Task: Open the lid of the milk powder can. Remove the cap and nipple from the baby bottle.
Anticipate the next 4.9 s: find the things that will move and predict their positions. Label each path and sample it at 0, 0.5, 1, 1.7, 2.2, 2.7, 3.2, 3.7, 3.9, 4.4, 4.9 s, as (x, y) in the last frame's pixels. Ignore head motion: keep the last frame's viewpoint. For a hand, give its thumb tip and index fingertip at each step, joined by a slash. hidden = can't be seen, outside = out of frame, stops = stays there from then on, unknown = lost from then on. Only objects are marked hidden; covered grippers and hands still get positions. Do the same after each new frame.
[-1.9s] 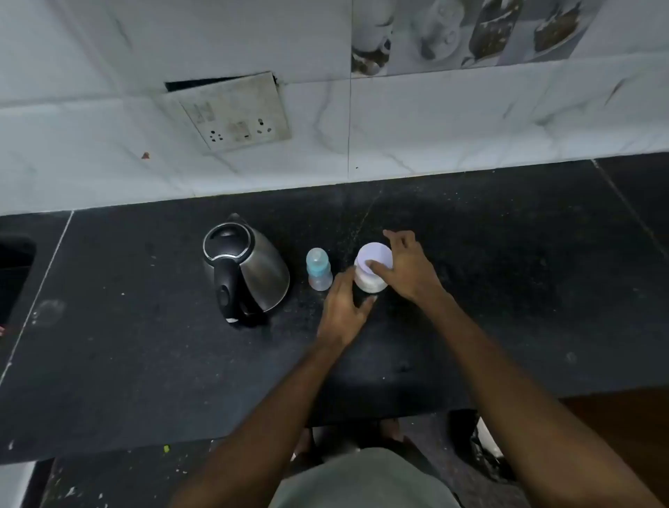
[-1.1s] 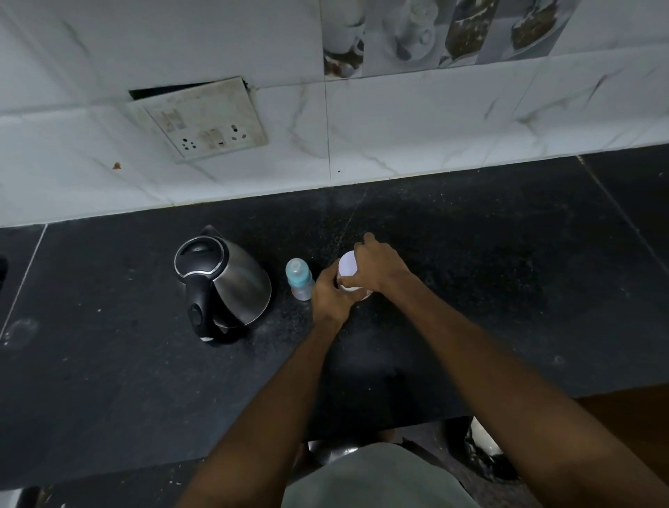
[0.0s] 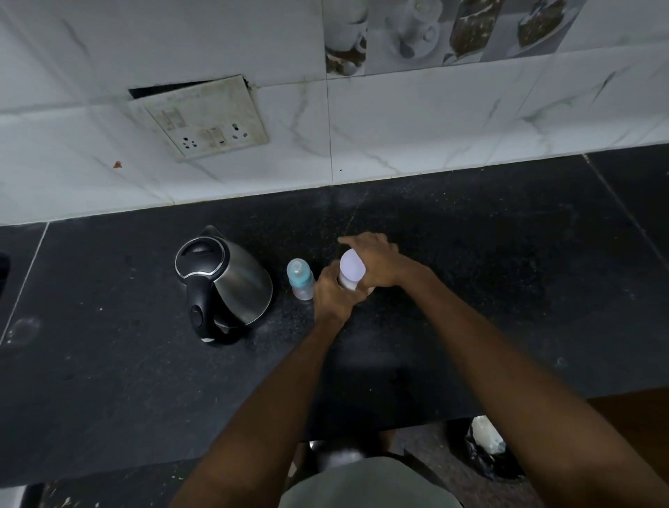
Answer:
lavender round lid: (354, 264) (350, 265) (352, 265) (356, 259) (354, 259) (352, 260) (353, 264) (387, 245) (400, 253) (408, 275) (402, 285)
left hand: (370, 292)/(345, 267) (371, 292)/(349, 270) (368, 293)/(342, 269) (374, 289)/(344, 262) (372, 290)/(346, 266) (370, 291)/(347, 266) (369, 291)/(342, 263) (368, 293)/(339, 258) (370, 295)/(333, 260) (377, 298)/(338, 270) (370, 297)/(333, 274)
right hand: (357, 288)/(344, 242) (351, 282)/(342, 242) (357, 279)/(345, 247) (342, 266)/(357, 233) (340, 273)/(350, 237) (340, 273)/(346, 236) (357, 277)/(347, 246) (377, 267)/(384, 227) (387, 273)/(406, 237) (396, 299)/(413, 258) (387, 305)/(412, 262)

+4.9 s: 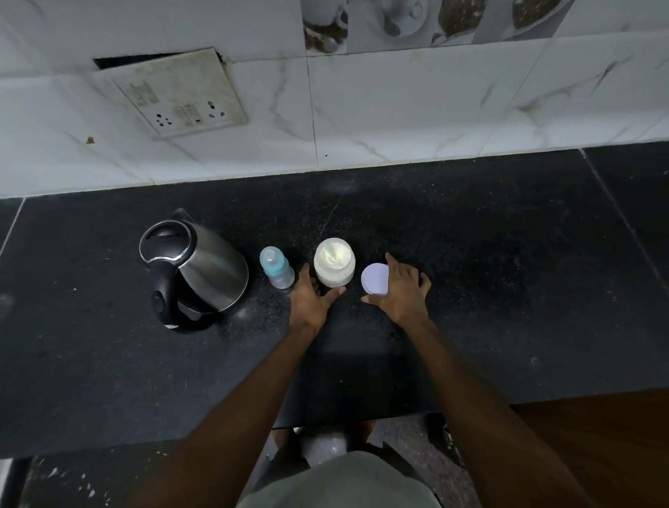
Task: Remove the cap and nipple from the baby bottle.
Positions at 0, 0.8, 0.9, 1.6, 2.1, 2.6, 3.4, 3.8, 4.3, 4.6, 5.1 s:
lavender round lid: (376, 279) (362, 282) stops
left hand: (345, 289)/(311, 263) (295, 287)/(282, 279) (286, 285)/(266, 274) (296, 288)/(272, 294) (335, 281)/(318, 258) (344, 276)/(325, 252) (345, 278)/(322, 255) (343, 280)/(320, 258) stops
right hand: (364, 297)/(392, 255) (292, 256)/(283, 239) (283, 269)/(273, 243) (323, 234)/(323, 231) (321, 245)/(330, 244) (345, 253)/(347, 256) (354, 275)/(354, 272) (348, 255)/(350, 258) (350, 253)/(350, 259) (346, 257)/(347, 261) (333, 265)/(340, 272)

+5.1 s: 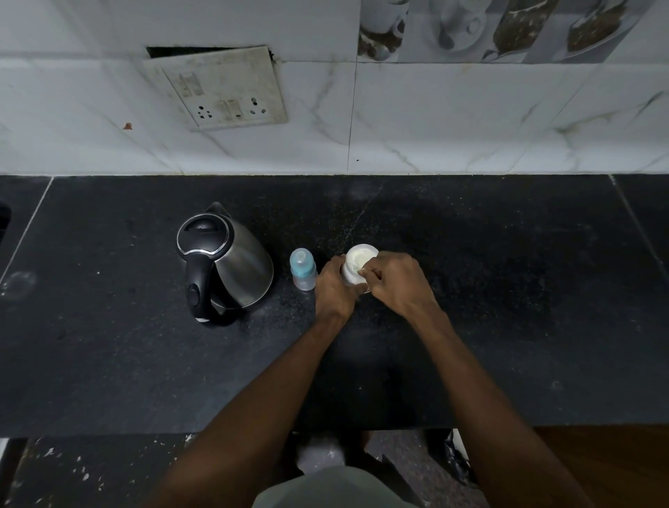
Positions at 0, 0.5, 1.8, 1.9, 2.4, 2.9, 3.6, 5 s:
clear baby bottle: (304, 279) (304, 279) (302, 280) (302, 279) (297, 279) (287, 287) (294, 299) (281, 319)
clear bottle cap: (301, 258) (301, 258) (301, 258) (301, 258) (293, 260) (296, 269) (300, 283) (297, 265)
nipple with blue ring: (302, 267) (302, 267) (302, 267) (302, 267) (298, 268) (287, 277) (300, 288) (282, 305)
left hand: (370, 285)/(352, 266) (369, 289)/(347, 265) (304, 288)/(284, 272) (307, 281)/(285, 267) (313, 284)/(305, 266) (302, 286)/(298, 287) (307, 305)/(298, 292) (299, 321)/(280, 298)
right hand: (365, 272)/(371, 279) (381, 259)/(383, 266) (364, 223)/(367, 235) (332, 225)/(337, 233) (290, 276)/(298, 257) (288, 281)/(297, 265) (300, 304)/(295, 273) (292, 277)/(306, 248)

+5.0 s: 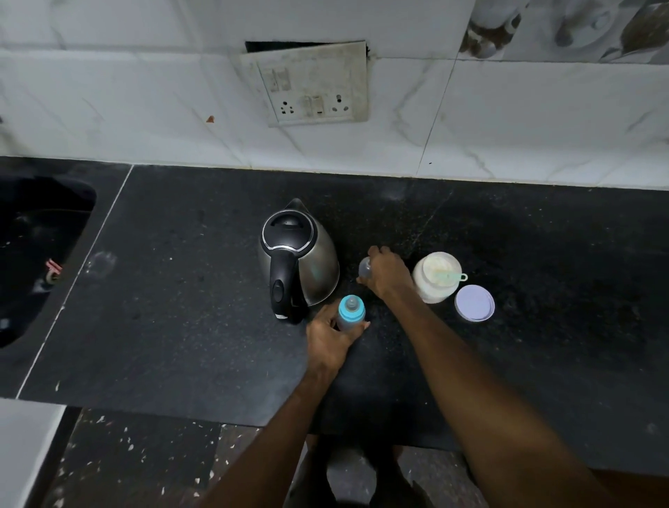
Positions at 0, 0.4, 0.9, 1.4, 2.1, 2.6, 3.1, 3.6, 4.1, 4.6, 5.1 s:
clear baby bottle: (349, 323) (349, 320) (348, 315) (357, 318) (375, 311) (387, 325) (379, 290) (383, 298) (382, 311) (394, 312) (402, 325)
nipple with blue ring: (351, 308) (352, 305) (352, 299) (359, 298) (368, 284) (368, 287) (368, 278) (377, 269) (378, 288) (363, 282) (363, 289)
left hand: (368, 326)/(350, 301) (368, 322)/(349, 304) (364, 326)/(356, 314) (373, 322)/(364, 307) (386, 300)/(375, 294) (390, 284)/(363, 302) (386, 249)/(368, 276) (387, 288)/(368, 253) (384, 306)/(380, 282) (376, 292)/(364, 277) (378, 297)/(362, 287)
right hand: (359, 280)/(373, 251) (346, 284)/(354, 272) (347, 308)/(361, 296) (355, 308)/(363, 296) (360, 331)/(355, 298) (378, 343)/(369, 333) (369, 291)/(385, 282) (356, 306)/(367, 284) (357, 322)/(366, 299) (378, 326)/(391, 302) (384, 336)/(400, 312)

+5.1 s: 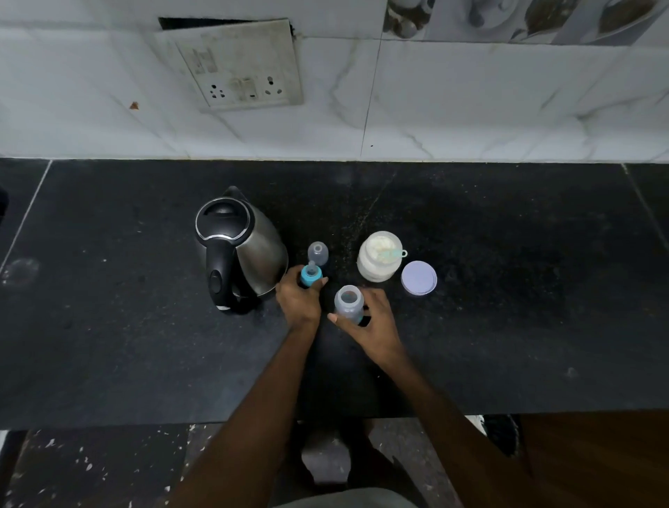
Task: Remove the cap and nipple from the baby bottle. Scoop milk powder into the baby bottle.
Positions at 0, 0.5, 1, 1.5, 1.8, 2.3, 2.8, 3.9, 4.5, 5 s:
clear baby bottle: (349, 305) (347, 308) (343, 301) (329, 291) (331, 286) (328, 287) (329, 286) (325, 288) stops
mint green measuring scoop: (391, 253) (391, 253) (391, 253) (391, 253) (391, 253) (391, 253) (391, 253) (349, 264) (338, 280) (333, 281)
left hand: (327, 280)/(311, 272) (323, 280)/(301, 275) (307, 292)/(296, 283) (342, 301)/(329, 278) (342, 296)/(329, 273) (340, 299)/(324, 275) stops
right hand: (332, 317)/(347, 292) (333, 321)/(345, 290) (331, 317)/(344, 287) (331, 310)/(333, 281) (373, 288)/(374, 288) (412, 244)/(410, 258) (405, 253)/(405, 257) (373, 267)/(372, 268) (361, 279)/(358, 281) (349, 280)/(345, 280)

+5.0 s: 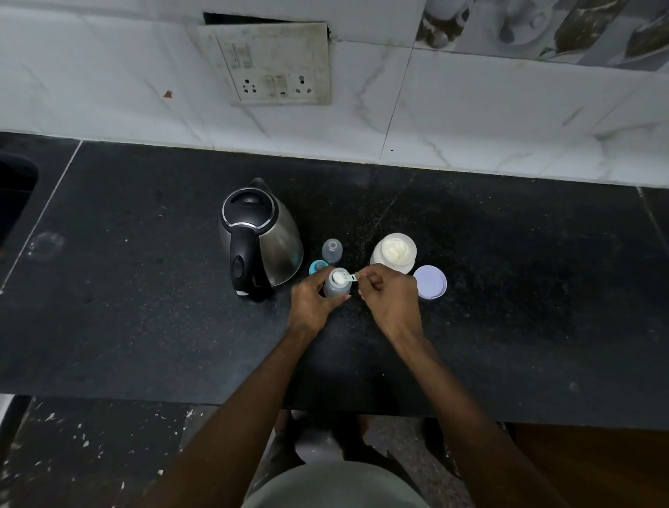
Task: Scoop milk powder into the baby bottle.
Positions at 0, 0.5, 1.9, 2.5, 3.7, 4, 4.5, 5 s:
clear baby bottle: (337, 284) (337, 285) (337, 286) (337, 286) (337, 284) (338, 283) (338, 284) (320, 295)
mint green measuring scoop: (347, 278) (342, 282) (345, 286) (351, 282) (402, 251) (399, 251) (401, 252) hidden
left hand: (349, 297)/(340, 271) (346, 295)/(337, 273) (346, 297)/(338, 273) (347, 297)/(339, 272) (347, 299)/(339, 276) (348, 298)/(339, 275) (347, 296)/(340, 274) (333, 306)/(320, 285)
right hand: (363, 277)/(360, 277) (356, 303)/(353, 295) (360, 313)/(357, 302) (367, 294)/(366, 294) (431, 271)/(427, 262) (417, 260)/(419, 246) (418, 237)/(423, 225) (370, 265)/(366, 251)

